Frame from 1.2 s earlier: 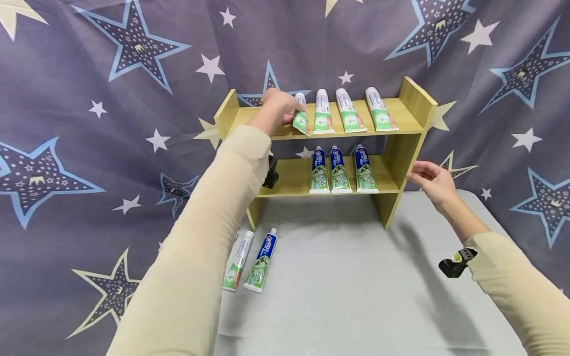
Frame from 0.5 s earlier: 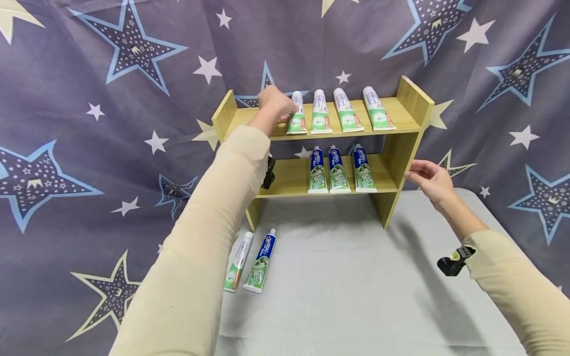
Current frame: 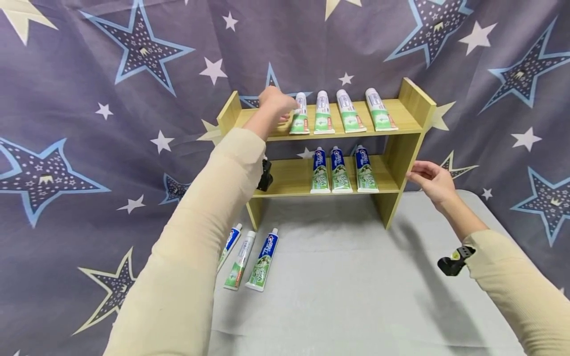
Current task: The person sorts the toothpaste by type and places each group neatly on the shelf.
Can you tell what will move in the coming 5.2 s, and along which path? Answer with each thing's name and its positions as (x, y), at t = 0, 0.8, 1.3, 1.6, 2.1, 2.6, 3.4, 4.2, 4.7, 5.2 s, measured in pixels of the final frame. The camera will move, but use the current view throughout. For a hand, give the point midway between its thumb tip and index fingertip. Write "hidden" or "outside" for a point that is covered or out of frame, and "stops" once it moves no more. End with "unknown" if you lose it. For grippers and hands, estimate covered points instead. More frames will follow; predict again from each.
blue and green toothpaste tube: (264, 260) (264, 260) (264, 260) (264, 260) (264, 260) (264, 260) (268, 261) (271, 259) (279, 254) (289, 250)
left hand: (283, 106) (273, 146) (261, 204) (257, 224) (258, 248) (260, 252) (264, 253) (265, 252) (273, 248) (284, 242)

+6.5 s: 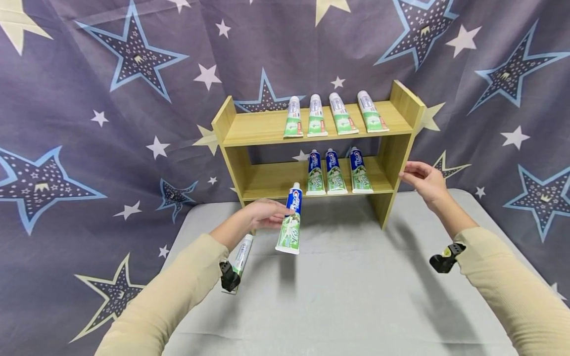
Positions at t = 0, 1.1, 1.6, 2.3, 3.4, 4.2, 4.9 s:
blue and green toothpaste tube: (291, 220) (293, 180) (294, 176) stops
left hand: (287, 212) (290, 175) (284, 174) (283, 177) (273, 219) (239, 246) (239, 253)

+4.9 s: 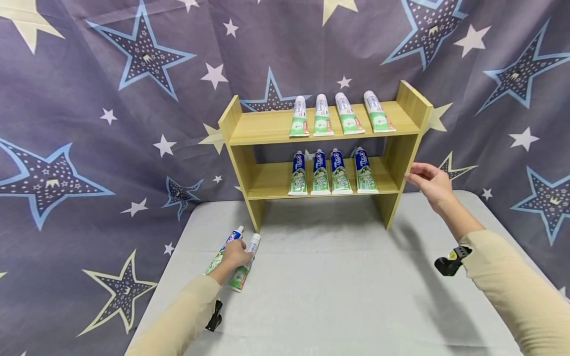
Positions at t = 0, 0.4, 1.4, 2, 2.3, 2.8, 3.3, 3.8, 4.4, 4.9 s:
white and green toothpaste tube: (245, 263) (248, 263) (269, 264) (271, 247) (271, 241) (271, 231) (271, 216) (269, 198) (271, 152) (273, 132)
left hand: (243, 251) (246, 254) (266, 254) (269, 239) (269, 232) (269, 221) (268, 206) (269, 186) (270, 142) (269, 123)

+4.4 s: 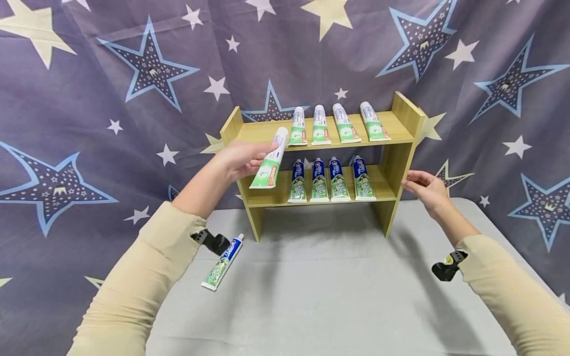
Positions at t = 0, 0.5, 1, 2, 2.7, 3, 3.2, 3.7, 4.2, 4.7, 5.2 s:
white and green toothpaste tube: (271, 159) (272, 140) (274, 132) stops
left hand: (270, 150) (269, 132) (266, 124) (261, 121) (261, 122) (264, 121) (267, 125) (252, 155) (251, 198) (242, 223) (229, 242)

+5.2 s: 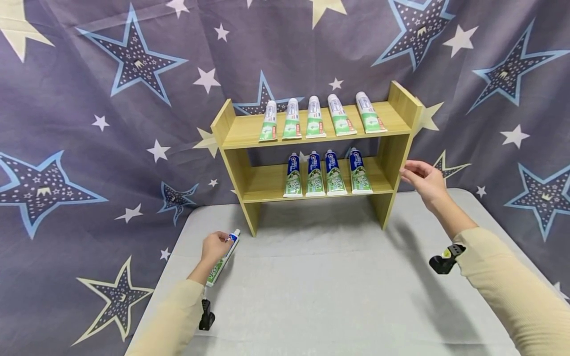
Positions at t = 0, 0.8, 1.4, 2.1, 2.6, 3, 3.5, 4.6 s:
blue and green toothpaste tube: (221, 258) (222, 258) (226, 260) (233, 271) (251, 267) (259, 255) (261, 247) (268, 194)
left hand: (225, 239) (219, 249) (223, 255) (232, 262) (248, 257) (256, 246) (258, 235) (264, 186)

